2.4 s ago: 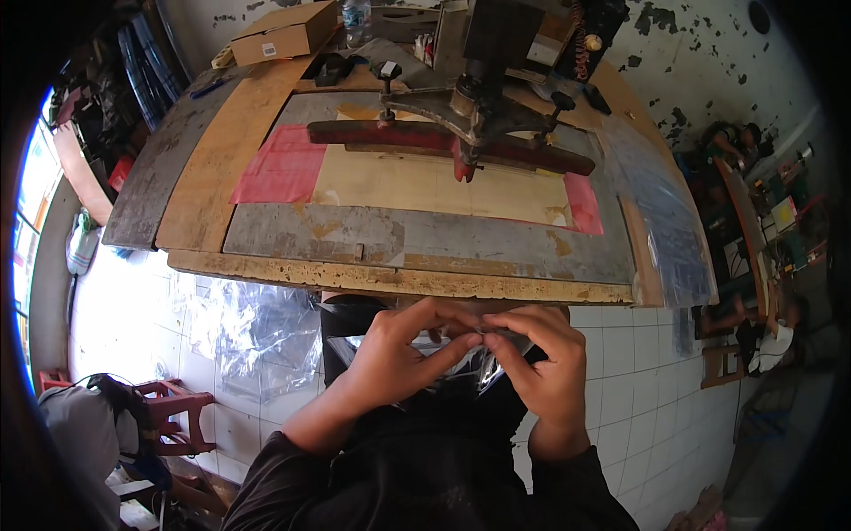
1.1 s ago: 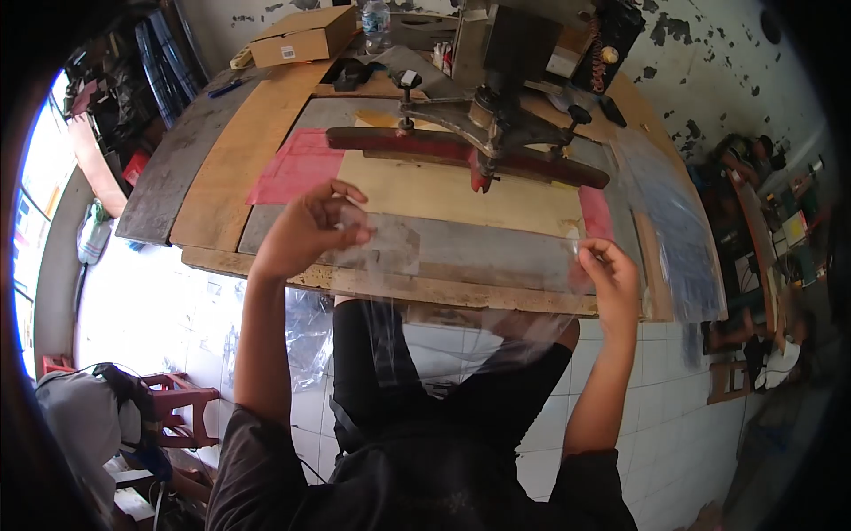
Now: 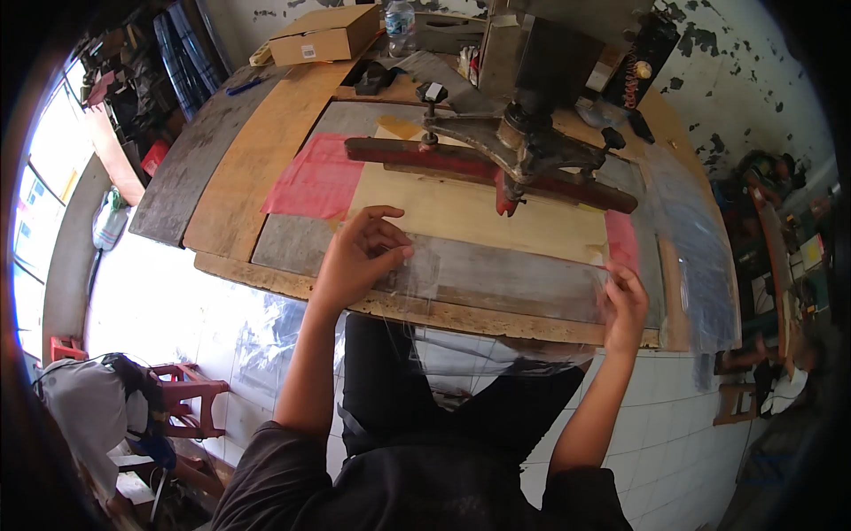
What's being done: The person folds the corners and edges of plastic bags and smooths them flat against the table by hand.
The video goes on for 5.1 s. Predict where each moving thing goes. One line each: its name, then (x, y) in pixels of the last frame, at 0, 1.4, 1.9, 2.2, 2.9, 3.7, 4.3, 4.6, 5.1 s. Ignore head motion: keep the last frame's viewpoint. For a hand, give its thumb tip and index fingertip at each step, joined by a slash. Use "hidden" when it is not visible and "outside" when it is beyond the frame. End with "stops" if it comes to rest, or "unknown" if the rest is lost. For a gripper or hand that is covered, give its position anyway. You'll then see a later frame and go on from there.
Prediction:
clear plastic bag: (489, 305) (467, 362) (477, 332) (478, 330) (481, 329) (480, 331) (480, 331) (479, 330) (473, 331)
left hand: (406, 253)/(399, 214) (500, 340)/(505, 301) (473, 279)/(475, 277) (470, 270)/(461, 232) (473, 293)/(476, 271) (465, 280)/(470, 275) (471, 289)/(474, 277) (472, 284)/(476, 276) (470, 282)/(475, 277)
right hand: (608, 285)/(608, 266) (516, 332)/(527, 298) (528, 286)/(529, 275) (530, 292)/(543, 272) (522, 298)/(525, 273) (527, 290)/(521, 292) (524, 291)/(519, 286) (519, 296)/(519, 279) (517, 295)/(517, 284)

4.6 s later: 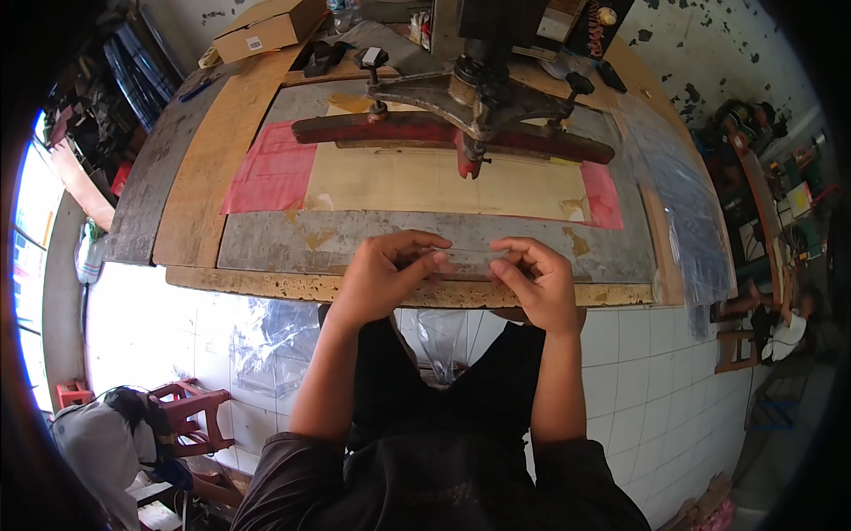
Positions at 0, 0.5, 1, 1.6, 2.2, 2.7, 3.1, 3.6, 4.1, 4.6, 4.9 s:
clear plastic bag: (455, 305) (448, 307) (449, 306) (458, 303) (459, 302) (459, 303) (460, 305) (460, 268) (460, 257) (452, 251) (455, 253)
left hand: (440, 257)/(445, 247) (438, 255)/(444, 248) (440, 254)/(443, 249) (437, 250)/(440, 237) (437, 253)/(440, 239) (437, 254)/(439, 240) (438, 255)/(440, 243) (436, 195)/(437, 182) (434, 191)/(442, 183) (432, 210)/(449, 185) (451, 227)/(446, 186)
right hand: (494, 264)/(492, 245) (491, 263)/(491, 250) (491, 259)/(489, 245) (497, 242)/(502, 234) (497, 246)/(501, 236) (497, 247)/(503, 235) (498, 247)/(504, 234) (489, 190)/(495, 183) (492, 178)/(493, 170) (486, 209)/(479, 185) (473, 225)/(472, 181)

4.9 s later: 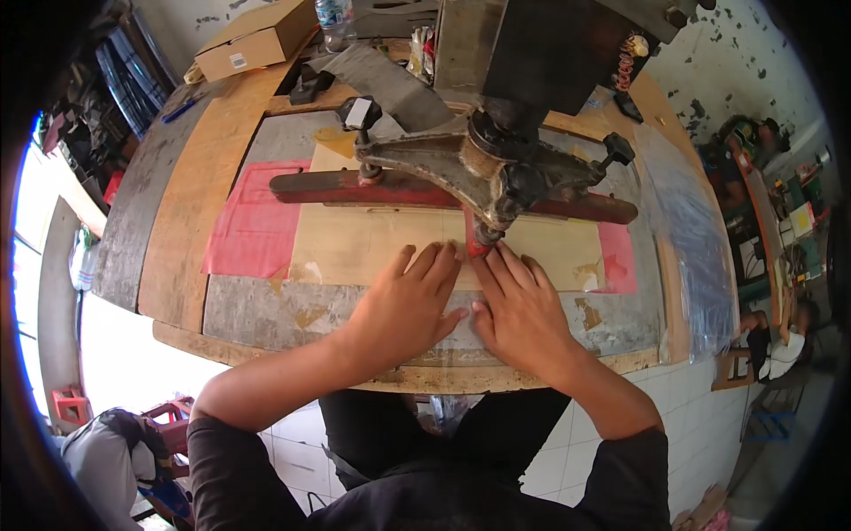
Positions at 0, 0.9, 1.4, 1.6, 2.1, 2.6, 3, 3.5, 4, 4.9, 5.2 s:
clear plastic bag: (459, 339) (455, 337) (454, 340) (453, 339) (455, 337) (459, 335) (462, 333) (467, 336) (470, 335) (460, 351) (463, 361)
left hand: (455, 309)/(451, 260) (462, 303)/(442, 234) (462, 301)/(442, 230) (467, 309)/(450, 242) (473, 304)/(459, 239) (467, 294)/(455, 230) (466, 296)/(458, 237) (466, 297)/(457, 240) (467, 294)/(460, 236) (467, 295)/(460, 242) (455, 342)/(444, 292)
right hand: (479, 305)/(480, 255) (490, 288)/(503, 234) (483, 295)/(493, 247) (478, 287)/(491, 244) (481, 278)/(495, 239) (478, 278)/(493, 239) (476, 279)/(492, 239) (481, 279)/(493, 235) (482, 278)/(496, 234) (480, 283)/(498, 240) (492, 338)/(508, 291)

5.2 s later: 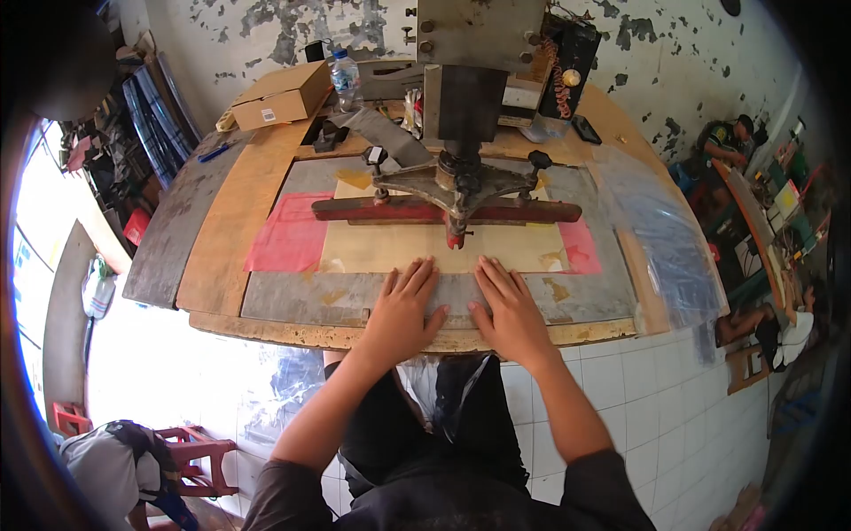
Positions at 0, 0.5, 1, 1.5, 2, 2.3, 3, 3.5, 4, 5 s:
left hand: (444, 309)/(434, 273) (441, 320)/(432, 286) (430, 315)/(421, 317) (430, 314)/(422, 317) unknown
right hand: (472, 305)/(481, 270) (476, 321)/(486, 288) (477, 318)/(483, 289) unknown

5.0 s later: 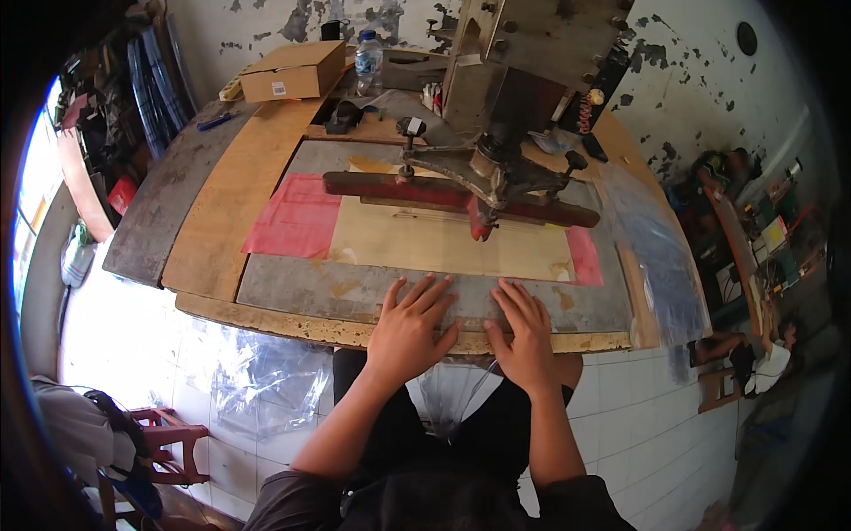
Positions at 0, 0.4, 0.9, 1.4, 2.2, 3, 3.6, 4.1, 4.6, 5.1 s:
clear plastic bag: (463, 332) (464, 329) (469, 330) (469, 330) (462, 317) (472, 303) stops
left hand: (455, 323)/(452, 297) (456, 325)/(451, 295) (460, 326)/(456, 295) (453, 317)/(452, 287) (452, 270)/(447, 271) (447, 248)/(447, 257) (449, 250)/(451, 258) (448, 250)/(446, 259) (451, 260)/(453, 261) (451, 278)/(459, 258)
right hand: (491, 322)/(499, 292) (466, 296)/(476, 259) (463, 291)/(473, 250) (467, 342)/(474, 297) (486, 271)/(494, 268) (499, 267)/(496, 277) (501, 262)/(498, 270) (506, 261)/(504, 271) stops

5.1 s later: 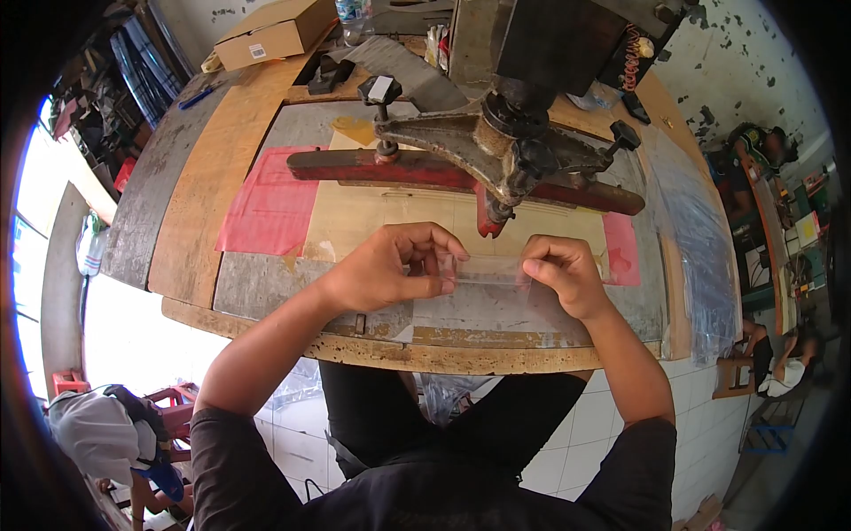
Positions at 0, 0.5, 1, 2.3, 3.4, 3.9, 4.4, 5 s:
clear plastic bag: (473, 325) (473, 326) (473, 326) (474, 349) (483, 458) (445, 436) (449, 401) (462, 475)
narrow clear plastic strip: hidden hidden hidden hidden hidden (431, 444) (190, 381) hidden
left hand: (447, 289)/(460, 259) (433, 284)/(463, 257) (449, 280)/(462, 259) (460, 287)/(455, 285) (463, 430)/(458, 426) (394, 430)/(395, 417) (175, 412)/(186, 393) (377, 492)/(390, 444)

